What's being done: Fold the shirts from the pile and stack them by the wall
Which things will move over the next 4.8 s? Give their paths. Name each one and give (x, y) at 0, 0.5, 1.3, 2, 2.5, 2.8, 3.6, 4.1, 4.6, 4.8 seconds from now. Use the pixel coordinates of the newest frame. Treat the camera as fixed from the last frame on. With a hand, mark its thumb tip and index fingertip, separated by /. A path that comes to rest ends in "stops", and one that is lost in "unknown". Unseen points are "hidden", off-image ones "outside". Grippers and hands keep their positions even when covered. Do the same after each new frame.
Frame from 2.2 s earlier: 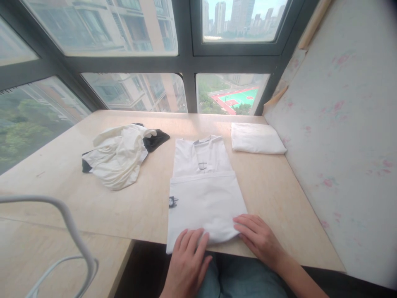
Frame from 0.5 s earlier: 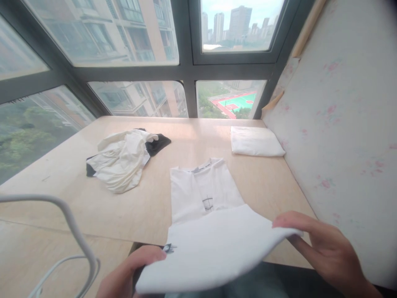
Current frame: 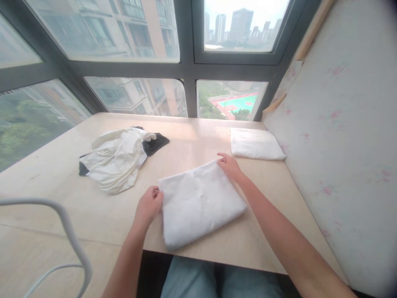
white T-shirt with black print: (200, 203) (201, 200) (201, 196) (238, 199) (261, 184) (261, 187) (249, 213) (251, 197) (254, 137) (252, 138)
left hand: (163, 192)/(162, 192) (167, 186)/(166, 185) (195, 200)/(195, 185) (236, 201)/(235, 186) (258, 185)/(257, 171) (258, 188)/(255, 174) (220, 190)/(212, 182) (230, 183)/(224, 176) (241, 136)/(233, 129) (235, 144)/(228, 134)
right hand: (219, 161)/(217, 155) (223, 168)/(224, 160) (205, 194)/(201, 180) (243, 197)/(247, 184) (267, 180)/(272, 171) (266, 182)/(271, 173) (280, 207)/(277, 203) (283, 187)/(282, 184) (284, 130)/(284, 126) (270, 148)/(270, 146)

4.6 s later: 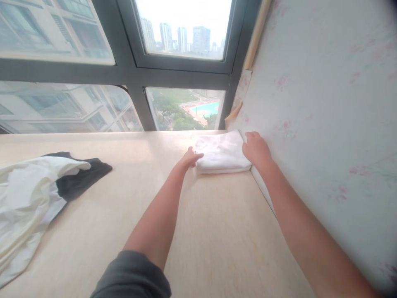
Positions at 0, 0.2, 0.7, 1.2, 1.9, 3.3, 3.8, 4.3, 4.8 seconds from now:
cream Stay Active T-shirt: (25, 207) (25, 207) (25, 207) (25, 207) (86, 233) (159, 242) (170, 248) (190, 246) (191, 243)
left hand: (204, 153)/(196, 145) (201, 162)/(192, 151) (195, 193)/(199, 181) (155, 228)/(148, 212) (123, 287)/outside outside outside outside/(150, 263) outside
right hand: (246, 142)/(245, 138) (237, 162)/(237, 159) (239, 188)/(237, 178) (238, 191)/(236, 181) (238, 190)/(237, 182) (205, 248)/(202, 231) outside outside outside

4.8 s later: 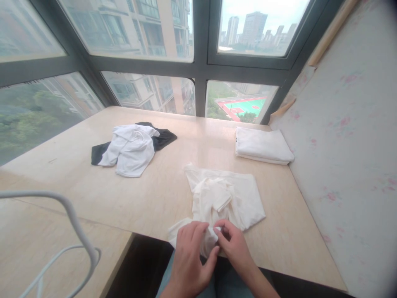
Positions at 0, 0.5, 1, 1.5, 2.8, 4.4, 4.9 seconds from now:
cream Stay Active T-shirt: (222, 201) (220, 200) (220, 200) (221, 198) (212, 209) (233, 197) (248, 71)
left hand: (211, 244)/(208, 225) (198, 235)/(198, 235) (188, 226)/(187, 227) (200, 229)/(198, 209) (171, 225)/(178, 213) (119, 110)/(120, 110) unknown
right hand: (214, 229)/(213, 233) (239, 219)/(238, 219) (221, 230)/(216, 221) (216, 227)/(205, 210) (242, 199)/(237, 195) outside/(373, 91) unknown

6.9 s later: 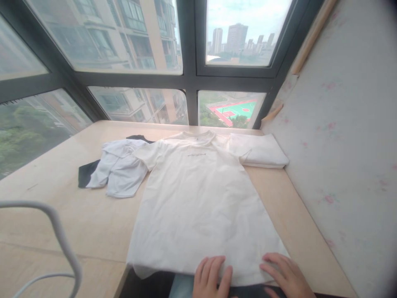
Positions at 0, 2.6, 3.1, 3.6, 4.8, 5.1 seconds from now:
cream Stay Active T-shirt: (202, 203) (204, 196) (209, 188) (216, 176) (206, 190) (206, 190)
left hand: (234, 297)/(230, 271) (137, 190)/(142, 194) unknown
right hand: (269, 282)/(263, 269) (273, 168)/(265, 164) unknown

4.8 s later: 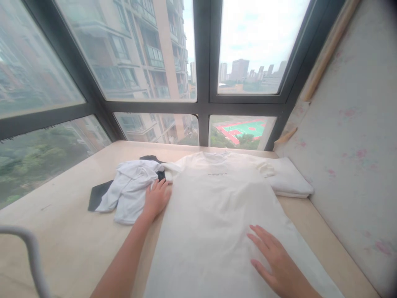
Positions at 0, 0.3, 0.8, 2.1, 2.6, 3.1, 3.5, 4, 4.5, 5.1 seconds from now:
cream Stay Active T-shirt: (220, 223) (220, 223) (219, 216) hidden (223, 214) (224, 214) (224, 215) (223, 217) stops
left hand: (168, 189)/(168, 182) (163, 185)/(162, 179) (168, 174)/(165, 177) unknown
right hand: (256, 258)/(247, 235) (236, 254)/(229, 231) (238, 254)/(232, 233) stops

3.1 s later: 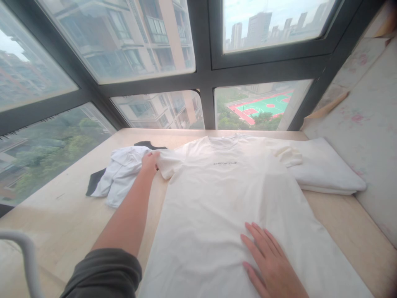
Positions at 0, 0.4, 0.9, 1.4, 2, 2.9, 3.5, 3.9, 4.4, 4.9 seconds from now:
cream Stay Active T-shirt: (229, 213) (229, 214) (228, 214) (228, 216) (229, 217) (236, 214) (229, 205) (229, 206) (230, 209) (229, 216)
right hand: (247, 260)/(241, 238) (247, 260)/(240, 238) (248, 261)/(240, 238) (248, 261)/(240, 238) (248, 261)/(240, 238) (202, 170)/(201, 166) (188, 146)/(186, 146) (186, 145)/(185, 144) (185, 151)/(184, 151) (187, 154)/(185, 149)

